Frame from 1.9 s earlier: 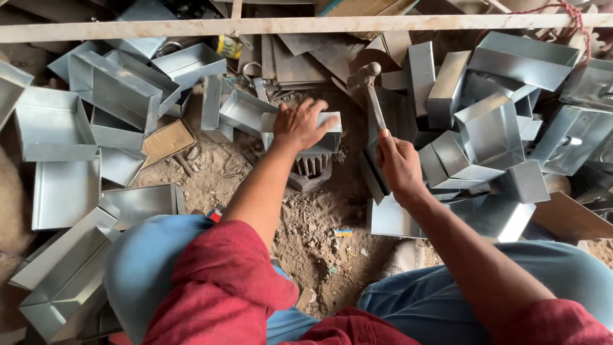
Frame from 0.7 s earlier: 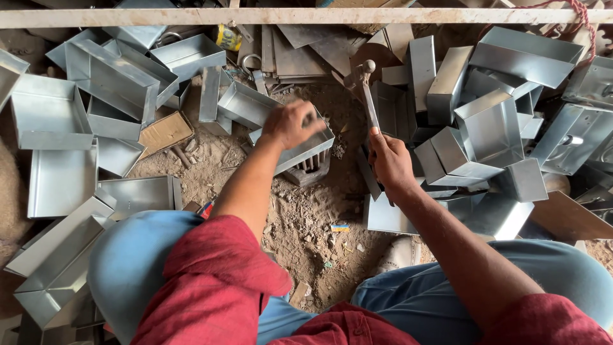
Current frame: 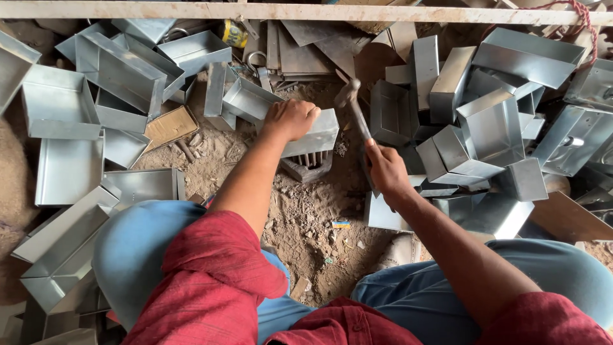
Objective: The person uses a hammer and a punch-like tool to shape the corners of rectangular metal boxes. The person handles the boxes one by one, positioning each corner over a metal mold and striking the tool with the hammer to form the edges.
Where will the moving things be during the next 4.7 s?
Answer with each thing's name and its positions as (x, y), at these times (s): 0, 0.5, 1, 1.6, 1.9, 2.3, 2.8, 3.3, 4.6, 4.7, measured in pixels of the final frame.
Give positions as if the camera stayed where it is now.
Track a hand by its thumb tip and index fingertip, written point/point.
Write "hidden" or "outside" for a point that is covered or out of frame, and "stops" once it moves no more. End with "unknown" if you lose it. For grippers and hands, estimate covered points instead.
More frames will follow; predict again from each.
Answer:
ball-peen hammer: (361, 123) (360, 116) (357, 108) (360, 96) (334, 98) (378, 88) (315, 91) (331, 94) (369, 104) (380, 90)
rectangular sheet-metal box: (302, 134) (304, 130) (303, 128) (289, 137) (278, 137) (303, 90) (262, 93) (289, 103) (315, 96) (315, 98)
left hand: (317, 107)/(309, 117) (320, 104)/(313, 111) (317, 104)/(310, 116) (293, 116)/(294, 118) (309, 133)/(283, 124) (315, 63)/(302, 70) (283, 110)/(265, 124) (296, 109)/(293, 107) (336, 111)/(324, 122) (334, 113)/(322, 120)
right hand: (369, 138)/(368, 165) (369, 130)/(372, 158) (367, 126)/(363, 150) (362, 125)/(363, 141) (346, 119)/(343, 143) (387, 114)/(381, 130) (329, 113)/(329, 130) (346, 116)/(343, 135) (380, 121)/(386, 143) (389, 115)/(392, 141)

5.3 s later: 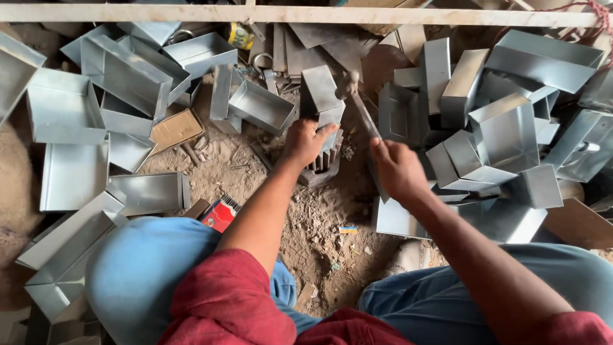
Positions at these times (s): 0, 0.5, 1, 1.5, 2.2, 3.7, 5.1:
ball-peen hammer: (367, 120) (379, 102) (369, 119) (379, 98) (367, 118) (383, 101) (373, 106)
rectangular sheet-metal box: (322, 103) (321, 104) (322, 105) (324, 97) (319, 101) (316, 123) (307, 110)
left hand: (335, 124)/(320, 136) (335, 127)/(316, 139) (333, 124)/(319, 135) (337, 122)/(323, 133) (329, 127)/(318, 140) (294, 97)/(301, 108) (262, 80)/(277, 86)
right hand: (378, 134)/(381, 157) (386, 134)/(388, 161) (381, 135)/(386, 151) (387, 132)/(391, 153) (374, 140)/(383, 163) (393, 124)/(397, 152) (382, 131)/(385, 158)

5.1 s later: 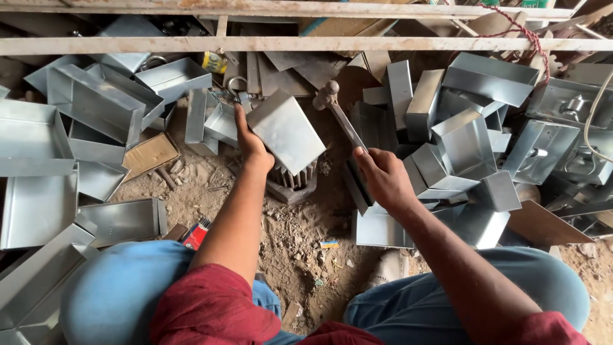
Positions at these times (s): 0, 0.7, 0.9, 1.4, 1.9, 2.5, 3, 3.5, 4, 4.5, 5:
ball-peen hammer: (346, 127) (376, 117) (376, 116) (362, 122) (402, 105) (493, 90) (500, 101) (364, 107) (343, 120) (357, 136) (350, 107)
rectangular sheet-metal box: (285, 132) (298, 149) (299, 157) (298, 157) (304, 130) (311, 137) (311, 139) (309, 135) (309, 139) (312, 144) (310, 139)
left hand: (240, 107)/(255, 111) (317, 168)/(298, 169) (312, 187)/(300, 190) (273, 141)/(265, 142) (280, 104)/(284, 83) (290, 132)/(287, 118) (285, 131)/(285, 120) stops
right hand: (356, 149)/(361, 174) (375, 138)/(371, 159) (375, 139)/(372, 162) (365, 143)/(365, 168) (399, 131)/(388, 152) (462, 111)/(438, 130) (428, 115)/(407, 129) (375, 127)/(374, 149) (358, 135)/(352, 153) (368, 141)/(376, 160) (355, 125)/(356, 144)

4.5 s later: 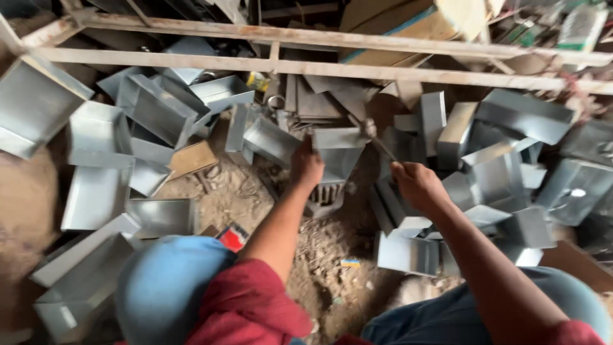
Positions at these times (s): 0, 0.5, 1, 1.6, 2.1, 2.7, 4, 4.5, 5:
ball-peen hammer: (383, 149) (380, 121) (395, 128) (407, 134) (363, 164) (364, 155) (395, 129) (415, 115) (368, 125)
rectangular sheet-metal box: (337, 153) (336, 148) (335, 145) (307, 152) (307, 148) (307, 149) (348, 140) (348, 146) (349, 151)
left hand: (310, 140)/(313, 130) (313, 141)/(314, 131) (314, 132)/(314, 118) (312, 153)/(330, 134) (318, 149)/(328, 138) (319, 148)/(327, 140) (334, 124)/(331, 113) (325, 148)/(321, 132) (328, 150)/(322, 138)
right hand: (393, 156)/(399, 174) (384, 138)/(382, 157) (398, 146)/(393, 167) (407, 154)/(396, 175) (371, 170)/(372, 190) (375, 173)/(377, 195) (402, 151)/(398, 178) (417, 144)/(407, 166) (369, 144)/(372, 165)

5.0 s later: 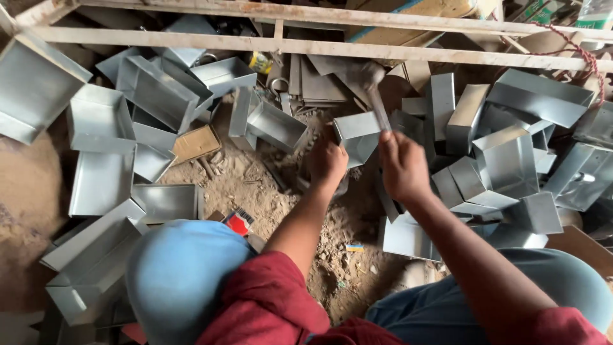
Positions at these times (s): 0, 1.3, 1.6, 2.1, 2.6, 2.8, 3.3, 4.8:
ball-peen hammer: (379, 112) (438, 116) (421, 119) (434, 127) (398, 126) (372, 145) (429, 117) (387, 134)
rectangular sheet-metal box: (357, 139) (343, 143) (340, 141) (338, 139) (340, 138) (340, 141) (340, 132) (315, 136)
left hand: (336, 138)/(330, 126) (321, 134)/(318, 110) (320, 128)/(317, 108) (319, 126)/(316, 107) (320, 126)/(318, 107) (321, 128)/(319, 110) (330, 116)/(335, 109) (329, 133)/(332, 132)
right hand: (381, 132)/(383, 154) (436, 136)/(425, 162) (426, 139)/(419, 167) (431, 147)/(416, 172) (405, 145)/(404, 173) (381, 151)/(387, 175) (432, 139)/(423, 168) (394, 157)/(391, 183)

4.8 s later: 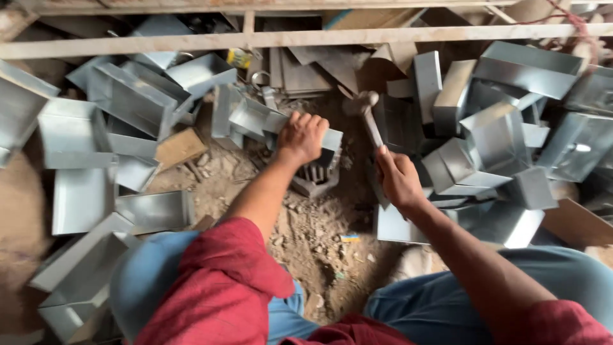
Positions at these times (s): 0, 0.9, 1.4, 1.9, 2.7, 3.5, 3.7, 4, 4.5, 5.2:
ball-peen hammer: (374, 130) (366, 144) (354, 167) (375, 149) (343, 175) (353, 181) (383, 144) (363, 146) (374, 128) (384, 148)
left hand: (318, 134)/(320, 133) (321, 133)/(322, 130) (324, 130)/(325, 128) (321, 146)/(326, 126) (344, 125)/(333, 132) (332, 125)/(322, 132) (327, 123)/(320, 132) (326, 123)/(320, 131) (327, 119)/(322, 130) (335, 129)/(327, 126)
right hand: (383, 152)/(383, 179) (376, 161)/(380, 187) (364, 173)/(374, 195) (382, 164)/(380, 184) (341, 196)/(339, 194) (365, 194)/(363, 209) (389, 168)/(379, 187) (376, 158)/(376, 180) (382, 150)/(380, 163) (385, 161)/(382, 181)

